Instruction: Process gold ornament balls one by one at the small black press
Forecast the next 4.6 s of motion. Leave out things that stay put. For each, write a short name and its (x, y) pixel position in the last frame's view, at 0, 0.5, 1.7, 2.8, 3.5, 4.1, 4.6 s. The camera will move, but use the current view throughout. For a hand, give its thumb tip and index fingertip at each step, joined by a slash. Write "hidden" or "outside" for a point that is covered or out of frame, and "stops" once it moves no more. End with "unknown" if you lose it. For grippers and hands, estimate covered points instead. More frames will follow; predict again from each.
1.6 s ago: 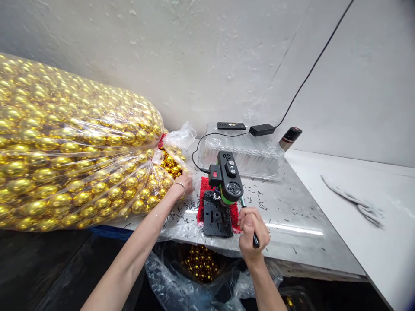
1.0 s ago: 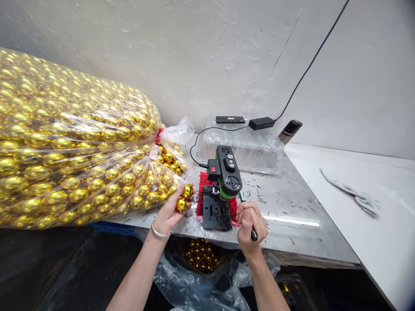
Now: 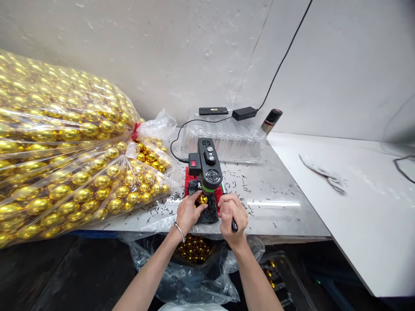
gold ornament ball: (203, 200) (204, 201) (202, 250) hidden hidden hidden hidden
gold ornament ball: hidden hidden (186, 266) (199, 201) (203, 201) (202, 204) hidden
left hand: (205, 205)/(203, 194) (208, 207)/(206, 200) (198, 240)/(200, 253) (203, 204)/(200, 195) (207, 205)/(204, 196) (206, 211)/(203, 199) (173, 192)/(178, 184)
right hand: (225, 205)/(220, 218) (223, 212)/(217, 220) (228, 202)/(221, 216) (225, 206)/(219, 217) (224, 215)/(216, 219) (230, 202)/(224, 216) (228, 205)/(223, 218)

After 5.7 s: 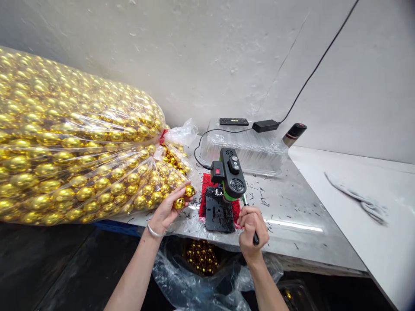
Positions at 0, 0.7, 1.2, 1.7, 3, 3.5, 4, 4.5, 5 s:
black-handled press lever: (255, 239) (255, 238) (249, 239) (250, 241) (256, 237) (255, 238) (248, 240) (266, 229) (257, 235)
gold ornament ball: (189, 191) (219, 208) (221, 209) (221, 209) hidden hidden hidden hidden hidden
gold ornament ball: (180, 203) hidden hidden hidden (212, 207) (221, 208) (221, 209) (218, 216) hidden
left hand: (187, 190)/(192, 183) (221, 212)/(219, 202) (223, 213)/(219, 203) (222, 212)/(219, 202) (218, 210)/(213, 202) (223, 212)/(221, 204) (222, 212)/(220, 204) (222, 225)/(219, 212) (187, 180)/(189, 179)
right hand: (249, 218)/(241, 230) (248, 218)/(240, 229) (245, 224)/(236, 229) (246, 221)/(237, 229) (248, 217)/(241, 228) (247, 219)/(239, 228) (244, 226)/(234, 228) (255, 209)/(245, 220) (249, 215)/(240, 225)

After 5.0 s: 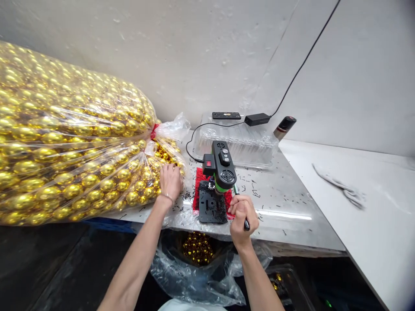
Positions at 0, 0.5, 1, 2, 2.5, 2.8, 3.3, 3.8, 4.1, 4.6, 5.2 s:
black-handled press lever: (246, 224) (245, 225) (244, 224) (244, 225) (251, 220) (249, 222) (239, 228) (240, 227) (251, 220) stops
gold ornament ball: hidden (185, 172) (178, 166) (200, 197) (205, 196) (211, 201) (214, 202) (214, 201) (213, 237) hidden hidden
gold ornament ball: hidden hidden hidden (192, 211) (198, 210) hidden hidden hidden hidden (200, 234) (200, 203)
left hand: (180, 175)/(182, 174) (186, 179)/(184, 175) (182, 160)/(181, 162) (200, 195)/(202, 195) (211, 198)/(207, 191) (215, 205)/(214, 196) (218, 205)/(217, 201) (217, 204)/(215, 197) (215, 228)/(213, 233) (207, 239)/(207, 225) (203, 198)/(203, 197)
right hand: (239, 205)/(231, 215) (238, 206)/(230, 216) (238, 207)/(230, 217) (238, 207)/(230, 218) (243, 201)/(235, 213) (241, 203)/(234, 214) (236, 213)/(228, 218) (237, 211)/(230, 218) (244, 199)/(236, 213) (240, 203)/(233, 215) (241, 202)/(235, 214)

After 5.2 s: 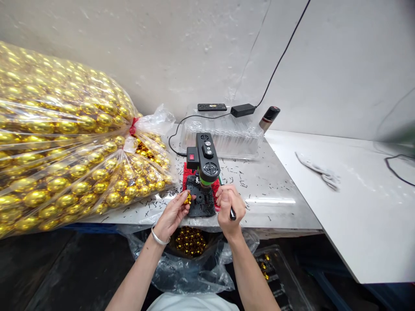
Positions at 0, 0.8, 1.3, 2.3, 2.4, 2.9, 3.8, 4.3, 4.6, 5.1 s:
black-handled press lever: (232, 213) (232, 215) (225, 220) (232, 214) (232, 216) (230, 217) (229, 216) (229, 217) (229, 217) (224, 220)
gold ornament ball: (187, 198) (202, 195) (202, 195) (197, 241) (194, 245) hidden hidden hidden hidden hidden
gold ornament ball: hidden hidden hidden hidden hidden hidden (164, 178) (199, 194) stops
left hand: (190, 193)/(190, 192) (206, 199)/(202, 189) (208, 200)/(205, 194) (203, 250)/(201, 232) (198, 243)/(197, 228) (170, 168)/(166, 164) (166, 177)/(167, 177) (201, 197)/(199, 189) (202, 199)/(199, 191) (204, 199)/(201, 193)
right hand: (225, 194)/(219, 206) (224, 197)/(218, 210) (220, 206)/(214, 212) (225, 196)/(218, 209) (224, 197)/(218, 210) (224, 198)/(216, 210) (223, 199)/(215, 211) (222, 200)/(216, 212) (222, 201)/(216, 212) (221, 207)/(214, 212)

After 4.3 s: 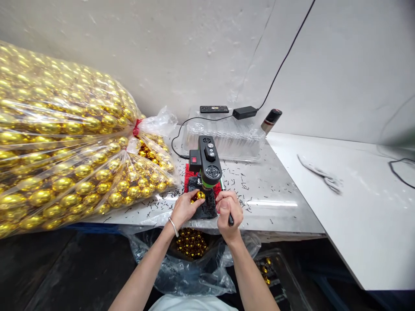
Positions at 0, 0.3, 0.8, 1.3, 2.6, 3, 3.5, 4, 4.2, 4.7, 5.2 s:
black-handled press lever: (231, 219) (230, 220) (226, 222) (232, 219) (230, 219) (229, 220) (225, 222) (233, 218) (237, 212) (234, 215) (233, 216)
gold ornament ball: hidden hidden hidden hidden (197, 197) (202, 196) (203, 197) (203, 196) (199, 205) hidden hidden
left hand: (202, 199)/(200, 191) (203, 201)/(200, 193) (205, 201)/(202, 195) (205, 200)/(202, 193) (202, 200)/(198, 191) (206, 199)/(203, 191) (206, 200)/(203, 192) (206, 200)/(203, 191) (204, 213)/(201, 201) (172, 192)/(175, 189) (177, 170)/(176, 168)
right hand: (224, 202)/(217, 214) (223, 203)/(217, 214) (222, 209)/(215, 214) (226, 202)/(219, 212) (224, 201)/(217, 213) (224, 203)/(216, 213) (223, 209)/(215, 213) (227, 200)/(219, 210) (230, 192)/(222, 206) (227, 197)/(221, 211) (226, 198)/(219, 210)

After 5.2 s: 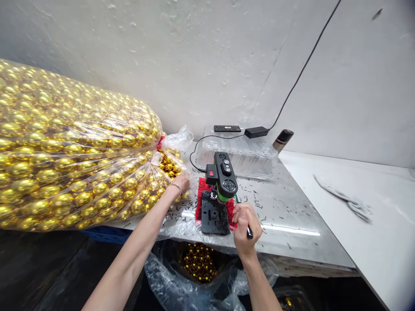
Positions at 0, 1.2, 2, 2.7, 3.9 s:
black-handled press lever: (249, 232) (248, 233) (256, 223) (253, 230) (242, 237)
gold ornament ball: hidden (201, 213) (211, 210) (214, 211) (216, 211)
left hand: (192, 183)/(190, 180) (200, 205)/(203, 210) (215, 213)/(213, 204) (216, 215)/(214, 206) (219, 216)/(217, 208)
right hand: (242, 213)/(235, 224) (241, 214)/(234, 225) (246, 204)/(241, 218) (243, 211)/(238, 223) (237, 221)/(231, 228)

